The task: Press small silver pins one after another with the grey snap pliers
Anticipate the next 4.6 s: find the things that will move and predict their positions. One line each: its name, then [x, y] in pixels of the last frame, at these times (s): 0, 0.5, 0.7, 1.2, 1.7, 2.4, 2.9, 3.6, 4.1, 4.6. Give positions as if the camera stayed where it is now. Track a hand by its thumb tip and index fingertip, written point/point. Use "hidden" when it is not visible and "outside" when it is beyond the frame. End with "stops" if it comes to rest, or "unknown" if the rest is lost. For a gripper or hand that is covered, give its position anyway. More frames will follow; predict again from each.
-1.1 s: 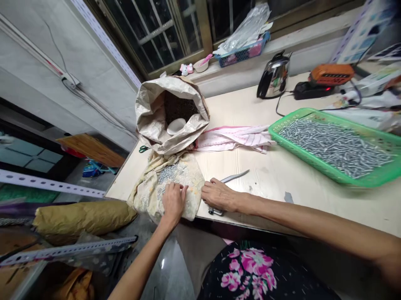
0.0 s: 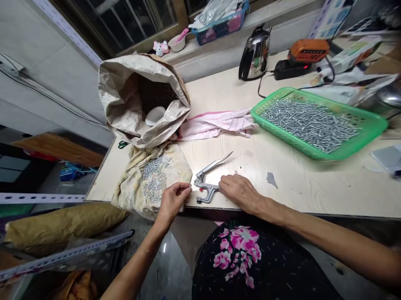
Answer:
grey snap pliers: [209, 182] [208, 185] [208, 186] [210, 185] [210, 185] [218, 184] [221, 181] [211, 186] [203, 184] [208, 186]
small silver pin: [190, 187] [200, 194] [200, 195] [201, 197] [201, 197] hidden hidden hidden hidden hidden
left hand: [192, 187]/[191, 187] [201, 195]/[199, 197] [202, 195]/[199, 199] [205, 197]/[197, 204] [206, 196]/[196, 204] [221, 192]/[223, 171] [223, 185]/[220, 183] [248, 217]/[240, 189] [221, 202]/[222, 192] [170, 161]/[170, 164]
right hand: [223, 186]/[224, 191] [225, 190]/[223, 196] [225, 190]/[224, 196] [222, 198]/[216, 167] [223, 193]/[219, 168] [229, 194]/[226, 177] [229, 181]/[229, 184] [217, 170]/[216, 169] [196, 170]/[196, 172] unknown

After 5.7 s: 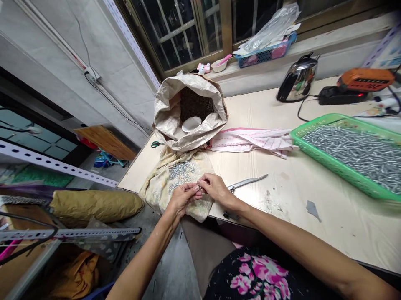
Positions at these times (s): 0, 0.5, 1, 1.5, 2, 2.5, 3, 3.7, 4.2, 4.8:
grey snap pliers: [236, 196] [237, 199] [240, 199] [241, 198] [239, 198] [238, 198] [251, 199] [251, 193] [237, 200] [237, 194]
small silver pin: [199, 187] [213, 198] [229, 207] [229, 209] [229, 208] [229, 208] hidden hidden hidden hidden
left hand: [202, 186]/[197, 186] [215, 199]/[212, 199] [233, 206]/[226, 209] [233, 210]/[225, 213] [236, 211]/[225, 214] [233, 210]/[222, 214] [257, 209]/[261, 189] [263, 202]/[261, 189] [283, 236]/[277, 211] [286, 242]/[277, 215]
right hand: [198, 181]/[198, 186] [240, 199]/[239, 196] [267, 210]/[265, 219] [268, 210]/[267, 220] [261, 216]/[254, 180] [260, 209]/[261, 192] [268, 214]/[265, 196] [266, 199]/[264, 190] [242, 190]/[240, 189] [226, 201]/[228, 200]

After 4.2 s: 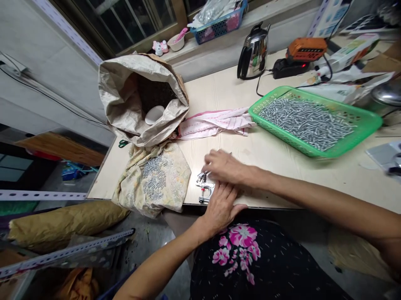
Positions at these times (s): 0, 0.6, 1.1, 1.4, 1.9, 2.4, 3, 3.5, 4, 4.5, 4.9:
grey snap pliers: [209, 184] [209, 178] [212, 185] [210, 182] [211, 185] [209, 184] [209, 184] [210, 183] [219, 181] [209, 181] [209, 183]
small silver pin: hidden hidden hidden hidden [196, 185] [202, 193] [203, 195] hidden hidden hidden hidden
left hand: [245, 206]/[240, 186] [248, 211]/[242, 189] [172, 164]/[170, 168] [168, 159]/[167, 164] [198, 185]/[196, 186] [205, 193]/[201, 196] [207, 193]/[202, 199] [212, 190]/[208, 180] [225, 184]/[224, 179] [232, 198]/[233, 184] [246, 217]/[241, 195]
right hand: [210, 174]/[208, 174] [197, 188]/[198, 187] unknown

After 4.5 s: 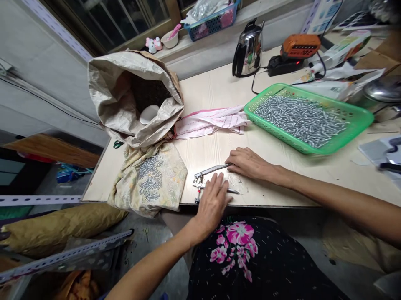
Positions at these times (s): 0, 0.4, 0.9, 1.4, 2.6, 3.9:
left hand: [229, 197]/[229, 183] [243, 216]/[237, 194] [158, 171]/[160, 170] [160, 159]/[162, 161] [201, 194]/[195, 199] [219, 188]/[219, 171]
right hand: [227, 167]/[228, 166] [210, 175]/[210, 175] [191, 188]/[192, 191] unknown

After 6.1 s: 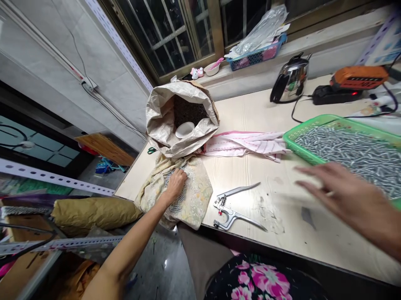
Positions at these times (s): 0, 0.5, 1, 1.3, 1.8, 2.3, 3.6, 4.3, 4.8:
grey snap pliers: [231, 209] [231, 208] [229, 206] [230, 204] [231, 207] [232, 207] [242, 199] [230, 205] [226, 206]
small silver pin: hidden [193, 183] [216, 214] [220, 216] [221, 218] [220, 219] hidden hidden hidden
left hand: [187, 177]/[186, 181] [190, 183]/[192, 184] [220, 215]/[215, 216] [223, 216]/[217, 218] [227, 221]/[218, 222] [227, 220]/[217, 222] [249, 208]/[248, 193] [272, 247]/[264, 220] [257, 235]/[255, 218]
right hand: [304, 185]/[295, 168] [239, 218]/[240, 218] [244, 213]/[241, 220] [244, 212]/[242, 217] [240, 218]/[239, 202] [252, 217]/[242, 189] [255, 207]/[252, 195] [227, 210]/[226, 210] [217, 192]/[214, 193]

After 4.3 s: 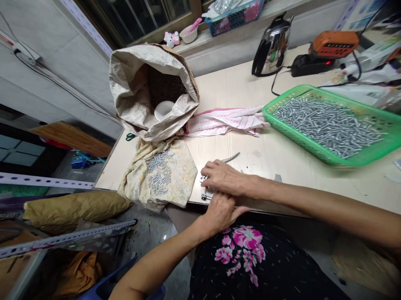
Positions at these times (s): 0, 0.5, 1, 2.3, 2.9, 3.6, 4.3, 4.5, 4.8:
grey snap pliers: [213, 182] [209, 183] [215, 183] [216, 181] [214, 181] [214, 182] [214, 182] [220, 179] [224, 177]
small silver pin: hidden hidden hidden [189, 182] [205, 191] [205, 194] [205, 193] hidden hidden
left hand: [249, 212]/[243, 191] [236, 204]/[236, 190] [172, 156]/[174, 160] [190, 183]/[189, 182] [207, 190]/[204, 193] [208, 193]/[203, 199] [208, 191]/[204, 195] [226, 191]/[223, 175] [228, 185]/[228, 171]
right hand: [210, 186]/[210, 186] [199, 171]/[196, 172] [286, 140]/[277, 130] [229, 189]/[230, 186] [235, 187]/[233, 194] [231, 196]/[224, 167] [231, 190]/[229, 174] [232, 191]/[228, 173] [234, 184]/[234, 174]

